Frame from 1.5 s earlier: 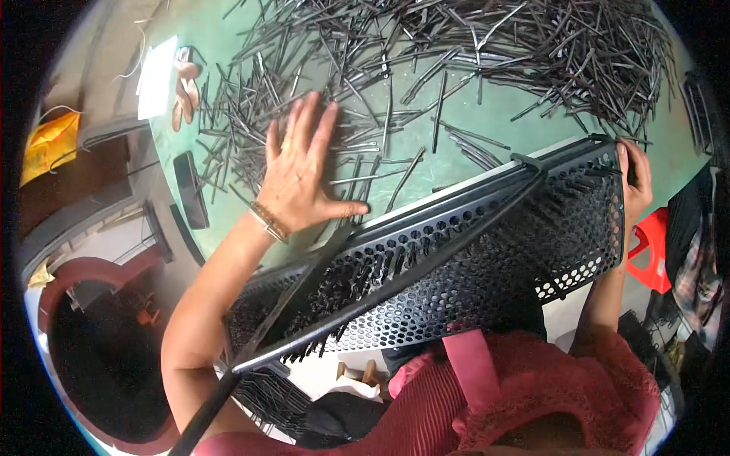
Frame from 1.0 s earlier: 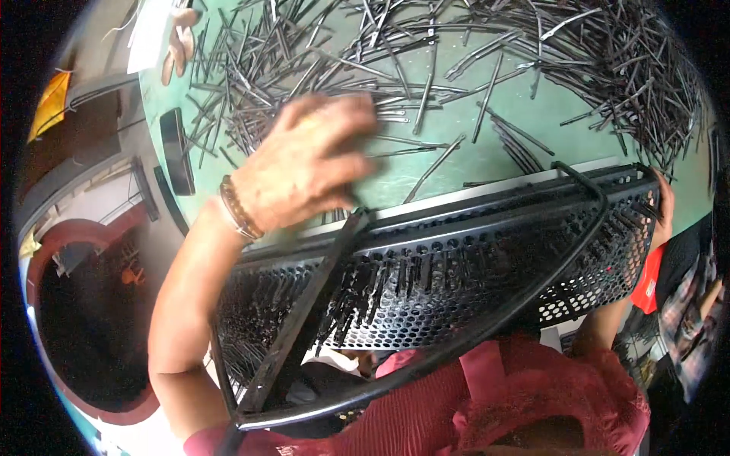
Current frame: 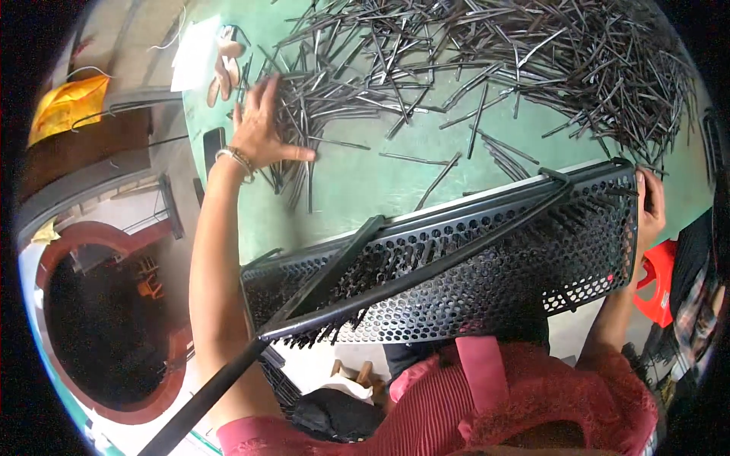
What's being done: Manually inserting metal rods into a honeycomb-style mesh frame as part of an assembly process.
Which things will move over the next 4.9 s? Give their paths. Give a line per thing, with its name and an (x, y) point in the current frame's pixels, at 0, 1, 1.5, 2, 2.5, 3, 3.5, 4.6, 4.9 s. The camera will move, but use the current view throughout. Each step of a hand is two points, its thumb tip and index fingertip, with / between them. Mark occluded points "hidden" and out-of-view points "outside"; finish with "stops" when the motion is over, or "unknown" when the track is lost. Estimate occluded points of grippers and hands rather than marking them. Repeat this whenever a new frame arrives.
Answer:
black perforated metal rack with hanger: (451, 268) (456, 257) (455, 260) (456, 267) (442, 241) (430, 201) (419, 195) (407, 262) (407, 262)
bundle of thin dark metal rods: (297, 120) (319, 110) (227, 86) (274, 88) (238, 83) (196, 76) (201, 363) (429, 343) (431, 337)
left hand: (308, 160)/(272, 73) (307, 138)/(300, 102) (261, 83)/(252, 71) (314, 93)/(306, 93) (258, 86)/(253, 74) (217, 107)/(207, 100) (210, 367)/(212, 340) (446, 356)/(455, 332) (439, 345)/(452, 318)
right hand: (641, 175)/(640, 169) (640, 173)/(639, 167) (640, 174)/(640, 169) (640, 174)/(639, 168) (638, 170)/(637, 166) (633, 162)/(632, 157) (646, 194)/(654, 182) (446, 360)/(445, 338) (396, 295)/(399, 269)

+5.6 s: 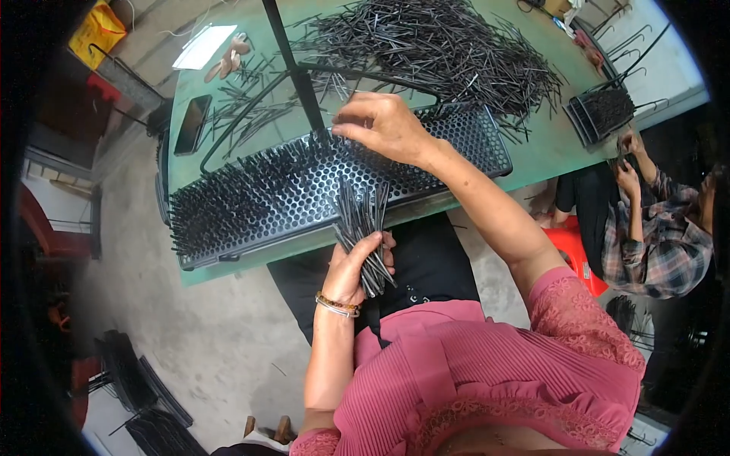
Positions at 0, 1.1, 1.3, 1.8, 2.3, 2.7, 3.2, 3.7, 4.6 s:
left hand: (377, 232)/(386, 236) (391, 238)/(395, 240) (389, 233)/(394, 220) (387, 231)/(390, 225) (389, 235)/(393, 223) (389, 237)/(390, 221) (388, 234)/(389, 224) (388, 235)/(392, 222) (383, 228)/(385, 222)
right hand: (340, 130)/(341, 119) (379, 127)/(372, 127) (374, 104)/(370, 89) (372, 106)/(369, 93) (377, 103)/(376, 91) (376, 108)/(377, 99) (369, 126)/(369, 114) (381, 186)/(374, 182) (380, 159)/(374, 161)

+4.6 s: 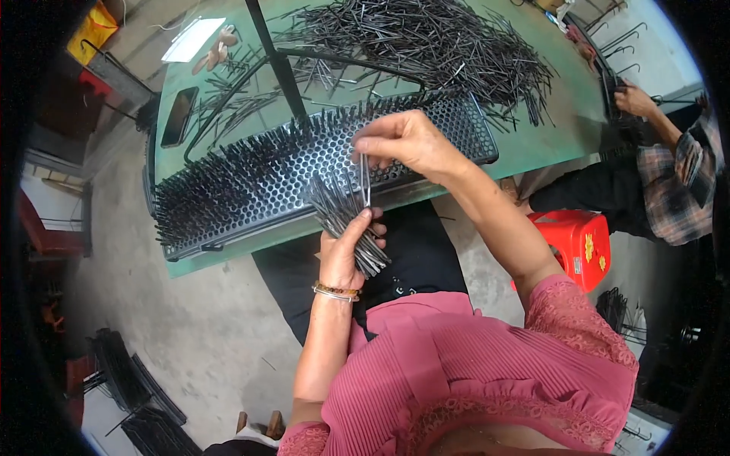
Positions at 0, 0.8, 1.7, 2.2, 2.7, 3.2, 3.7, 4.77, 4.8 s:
bundle of thin dark metal rods: (348, 225) (357, 227) (352, 228) (357, 231) (356, 231) (368, 230) (370, 224) (377, 220) (377, 222)
left hand: (365, 215)/(368, 209) (373, 218)/(380, 218) (361, 219)/(369, 222) (369, 225)/(374, 226) (371, 229)/(370, 225) (388, 237)/(387, 232) (384, 217)/(393, 219) (397, 226)/(387, 215) (397, 225)/(387, 215)
right hand: (360, 144)/(355, 147) (361, 85)/(356, 80) (355, 95)/(348, 87) (355, 101)/(349, 94) (369, 115)/(363, 112) (361, 155)/(354, 158) (381, 87)/(384, 74) (367, 162)/(364, 166) (370, 155)/(365, 159)

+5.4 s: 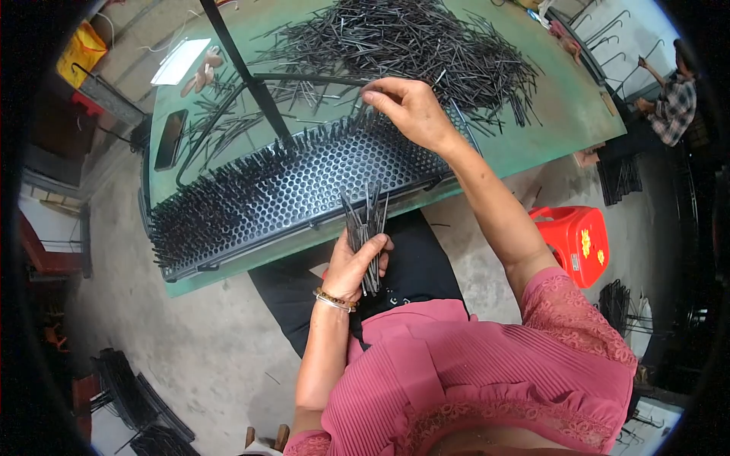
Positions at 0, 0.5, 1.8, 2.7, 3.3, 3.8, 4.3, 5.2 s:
left hand: (384, 236)/(378, 231) (384, 238)/(379, 231) (376, 233)/(377, 234) (376, 233)/(376, 233) (372, 223)/(376, 221) (369, 221)/(374, 221) (379, 228)/(381, 228) (381, 235)/(383, 228)
right hand: (370, 96)/(369, 92) (362, 102)/(358, 92) (361, 100)/(359, 94) (355, 117)/(350, 101) (385, 123)/(383, 126) (371, 146)/(370, 149) (385, 98)/(389, 92) (375, 111)/(378, 101)

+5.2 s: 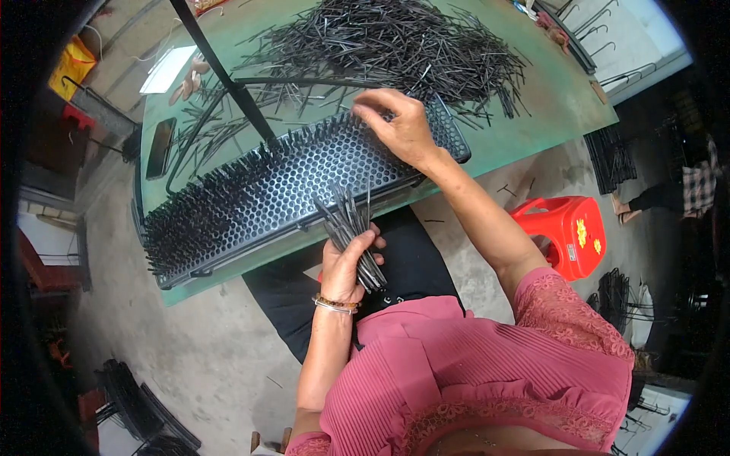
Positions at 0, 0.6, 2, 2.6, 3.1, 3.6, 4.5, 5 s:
bundle of thin dark metal rods: (355, 237) (357, 235) (363, 232) (360, 234) (362, 236) (358, 234) (365, 225) (373, 228)
left hand: (369, 233)/(371, 226) (375, 232)/(375, 213) (379, 225)/(382, 211) (376, 232)/(380, 217) (380, 236)/(382, 221) (371, 226)/(378, 219) (383, 217)/(386, 204) (385, 219)/(391, 217)
right hand: (357, 109)/(360, 99) (360, 174)/(360, 182) (379, 88)/(377, 82) (371, 92)/(372, 83) (363, 88)/(368, 89) (368, 109)/(371, 104) (400, 97)/(395, 92) (388, 89)/(389, 79)

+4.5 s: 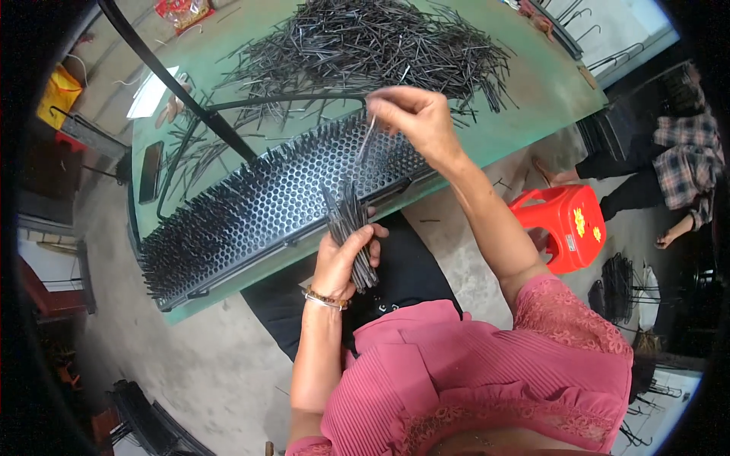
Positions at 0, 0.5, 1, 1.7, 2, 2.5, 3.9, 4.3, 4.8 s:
bundle of thin dark metal rods: (351, 236) (360, 238) (357, 238) (358, 239) (357, 238) (368, 240) (356, 247) (367, 239) (364, 238)
left hand: (368, 227)/(372, 213) (371, 229)/(378, 226) (373, 229)/(374, 226) (373, 233)/(370, 230) (374, 230)/(369, 220) (389, 236)/(384, 231) (370, 236)/(370, 228) (382, 230)/(385, 221) (379, 231)/(383, 222)
right hand: (375, 105)/(370, 99) (363, 97)/(363, 86) (354, 106)/(352, 92) (360, 114)/(359, 102) (366, 115)/(365, 102) (367, 140)/(362, 144) (365, 119)/(368, 109) (377, 109)/(378, 101) (376, 109)/(375, 99)

